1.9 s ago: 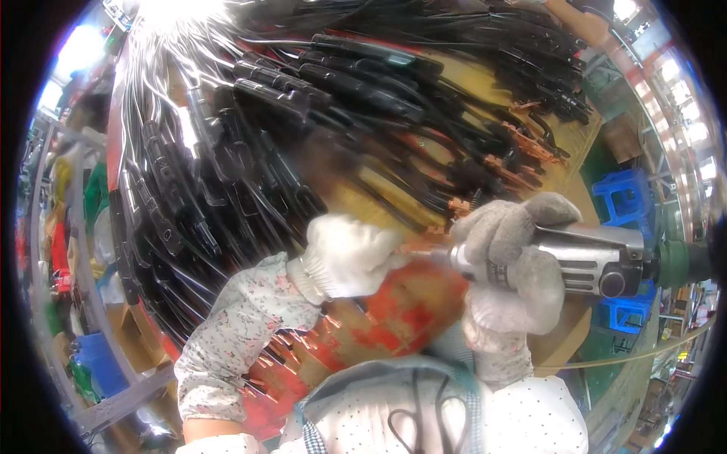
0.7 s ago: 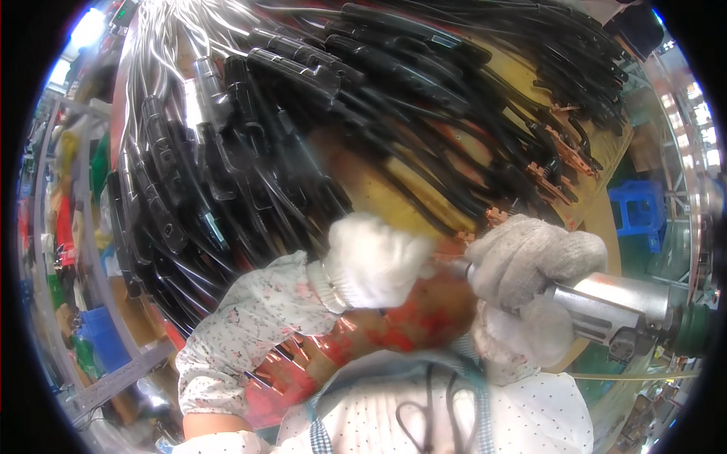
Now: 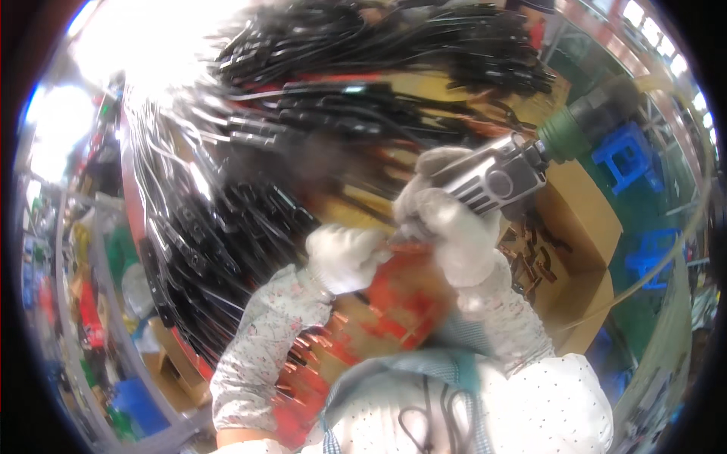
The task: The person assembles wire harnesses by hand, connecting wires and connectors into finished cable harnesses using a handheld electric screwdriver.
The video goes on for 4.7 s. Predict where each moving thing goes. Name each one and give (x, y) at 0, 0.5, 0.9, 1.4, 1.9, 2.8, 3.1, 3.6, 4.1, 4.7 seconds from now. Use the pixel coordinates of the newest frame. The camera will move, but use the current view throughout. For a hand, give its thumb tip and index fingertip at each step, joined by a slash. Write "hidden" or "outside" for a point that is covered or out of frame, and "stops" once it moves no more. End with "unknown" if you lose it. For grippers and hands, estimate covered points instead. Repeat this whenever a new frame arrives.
silver and green power screwdriver: (500, 178) (593, 281) (579, 264) (560, 257) stops
copper and black clamp: (398, 241) (424, 189) (430, 207) (455, 197) stops
copper and black clamp: hidden hidden hidden hidden (510, 257) (450, 239) (429, 239) (427, 240) (474, 277) (413, 260)
black cable: hidden (348, 264) (348, 264) (335, 243) (321, 222) (317, 224) (315, 225) (317, 220) (311, 223) (308, 214)
left hand: (371, 249)/(376, 248) (386, 196)/(389, 180) (402, 217)/(396, 171) (411, 249)/(416, 201) (389, 260)/(387, 252) (402, 270)/(399, 265) (395, 282)/(390, 278) (398, 282)/(400, 280) (392, 267)/(399, 249) (389, 248)/(396, 230)
right hand: (424, 202)/(419, 173) (590, 265)/(593, 268) (579, 249)/(573, 256) (516, 282)/(532, 267) (501, 269)/(498, 254) (433, 249)/(440, 233) (412, 248)/(419, 231) (412, 246)/(420, 228) (473, 293)/(462, 265) (393, 242)/(391, 244)

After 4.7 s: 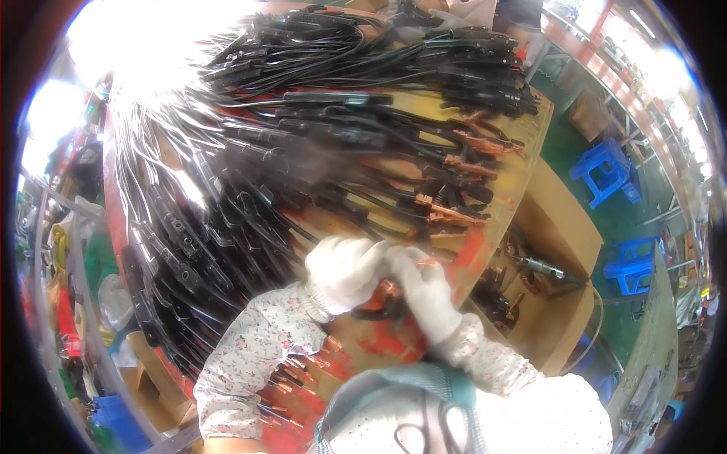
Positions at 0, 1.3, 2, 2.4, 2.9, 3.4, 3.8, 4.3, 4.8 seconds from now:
copper and black clamp: (407, 276) (440, 306) (418, 294) (415, 302) (413, 297) (402, 295) (394, 288) (400, 291) (414, 281)
black cable: (300, 230) (308, 232) (305, 239) (305, 240) (306, 244) (302, 238) (304, 235) (304, 244) (304, 242)
left hand: (383, 265)/(391, 246) (397, 282)/(408, 267) (396, 297)/(399, 294) (395, 303)/(396, 304) (401, 299)/(392, 301) (390, 298)/(375, 294) (384, 289)/(386, 283) (399, 293)/(375, 292) (417, 298)/(413, 271)
right hand: (388, 258)/(383, 260) (454, 291)/(446, 289) (418, 304)/(416, 281) (414, 310)/(411, 287) (410, 303)/(408, 281) (397, 303)/(401, 284) (390, 297)/(400, 283) (391, 299)/(393, 281) (405, 292)/(408, 272)

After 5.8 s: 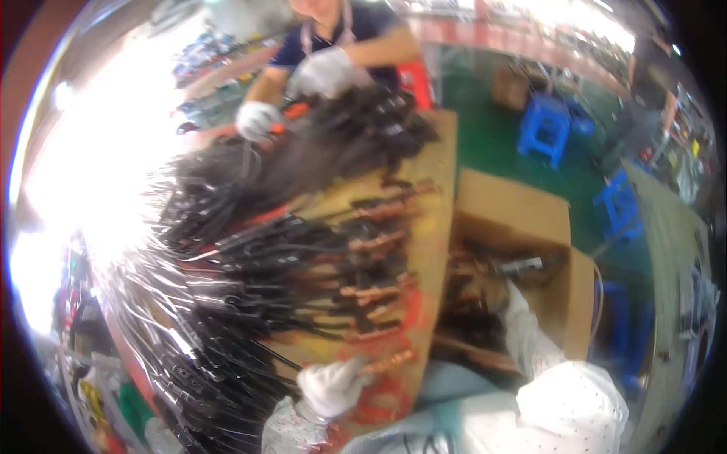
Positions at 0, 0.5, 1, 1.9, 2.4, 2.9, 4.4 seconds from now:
silver and green power screwdriver: (520, 267) (531, 264) (437, 283) (376, 321) (392, 334) (463, 286) (541, 274)
left hand: (360, 374)/(362, 363) (368, 370)/(364, 351) (371, 368)/(366, 352) (369, 367)/(366, 359) (373, 366)/(370, 359) (368, 363)/(366, 353) (375, 329)/(370, 309)
right hand: (508, 281)/(499, 286) (524, 256)/(528, 257) (473, 262)/(446, 234) (387, 341)/(380, 293) (378, 349)/(373, 338) (431, 302)/(421, 279) (539, 275)/(529, 266)

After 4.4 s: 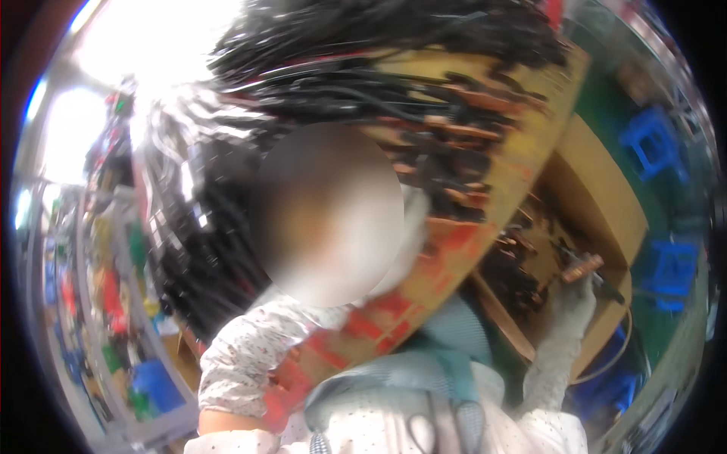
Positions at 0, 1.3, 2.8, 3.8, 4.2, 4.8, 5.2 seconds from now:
copper and black clamp: (582, 269) (426, 236) (354, 262) (350, 259) (348, 256) (363, 260) (350, 242)
left hand: (413, 229)/(418, 203) (276, 270)/(274, 265) (331, 258)/(335, 260) (324, 271)/(324, 262) (326, 273)/(320, 262) (335, 278)/(335, 238) (326, 254)/(321, 231)
right hand: (588, 272)/(584, 255) (400, 240)/(394, 221) (357, 275)/(350, 247) (348, 262)/(349, 244) (347, 261)/(344, 242) (507, 253)/(511, 233) (588, 260)/(581, 260)

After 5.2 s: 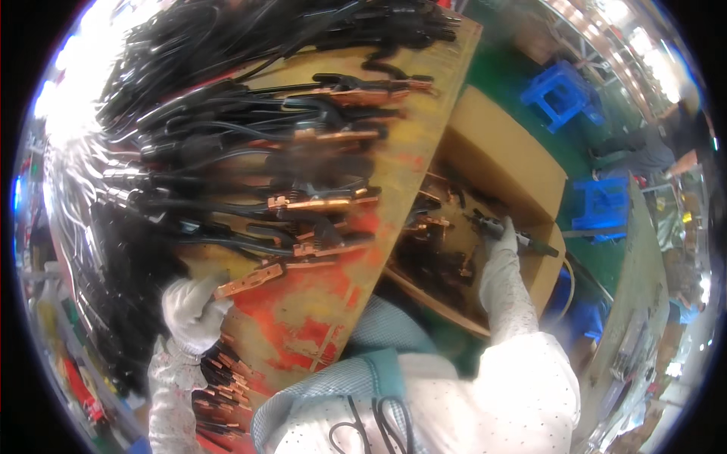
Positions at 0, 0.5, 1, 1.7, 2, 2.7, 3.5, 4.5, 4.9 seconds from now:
silver and green power screwdriver: (513, 236) (538, 219) (178, 295) (178, 331) (181, 336) (465, 233) (503, 236) stops
copper and black clamp: (250, 280) (258, 274) (257, 289) (259, 283) (259, 281) (266, 294) (269, 276) (300, 247) (300, 247)
copper and black clamp: hidden hidden hidden hidden hidden hidden hidden (483, 225) (435, 253)
black cable: hidden hidden hidden hidden hidden (200, 269) hidden (228, 251) (228, 251)
black cable: hidden hidden hidden hidden hidden hidden hidden (229, 291) (215, 286)
left hand: (231, 300)/(220, 278) (239, 294)/(232, 275) (247, 295)/(243, 287) (258, 289)/(239, 290) (264, 294)/(242, 293) (243, 291)/(240, 281) (263, 278)/(237, 269) (205, 298)/(207, 288) (269, 309)/(258, 302)
right hand: (506, 216)/(499, 218) (569, 200)/(556, 178) (207, 299)/(163, 215) (207, 371)/(173, 292) (191, 352)/(179, 289) (465, 207)/(451, 189) (469, 241)/(477, 239) (461, 260)/(427, 245) (402, 273)/(386, 247)

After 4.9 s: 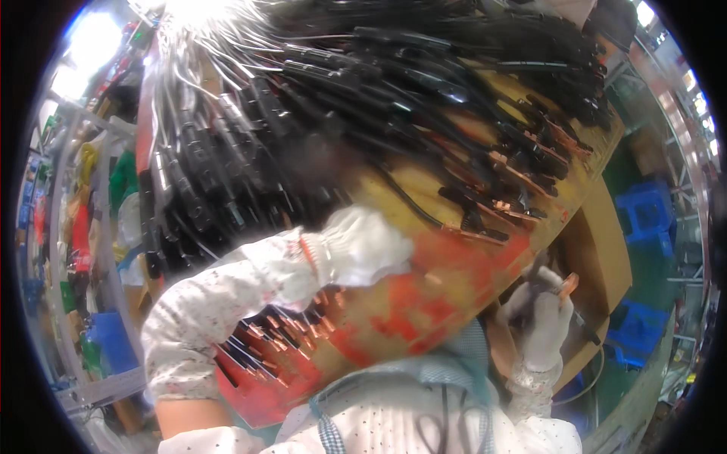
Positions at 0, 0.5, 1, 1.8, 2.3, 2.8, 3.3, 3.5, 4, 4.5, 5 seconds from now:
silver and green power screwdriver: (577, 320) (577, 320) (577, 320) (577, 320) (577, 320) (577, 320) (577, 301) (615, 289) (583, 255) (589, 282) (602, 290)
copper and black clamp: (566, 286) (455, 284) (447, 284) (434, 280) (434, 276) (434, 268) (457, 266) (462, 256) (454, 261) (459, 268) (448, 261)
black cable: (359, 220) (348, 203) (346, 203) (341, 204) (340, 202) (342, 202) (344, 201) (345, 200) (353, 211) (354, 214) (348, 210)
left hand: (389, 270)/(383, 258) (426, 280)/(430, 274) (429, 280)/(427, 280) (409, 280)/(412, 273) (410, 275)/(406, 275) (402, 272)/(413, 246) (419, 272)/(433, 248) (429, 268)/(442, 243) (431, 269)/(429, 255) (435, 277)/(431, 263) (426, 268)/(433, 256)
right hand: (537, 291)/(531, 266) (447, 295)/(455, 264) (432, 298)/(441, 272) (431, 288)/(439, 260) (425, 287)/(432, 259) (542, 293)/(541, 292) (587, 293)/(582, 289) (643, 288)/(641, 261) (563, 249)/(559, 196) (497, 300)/(540, 266) (530, 281)/(547, 247)

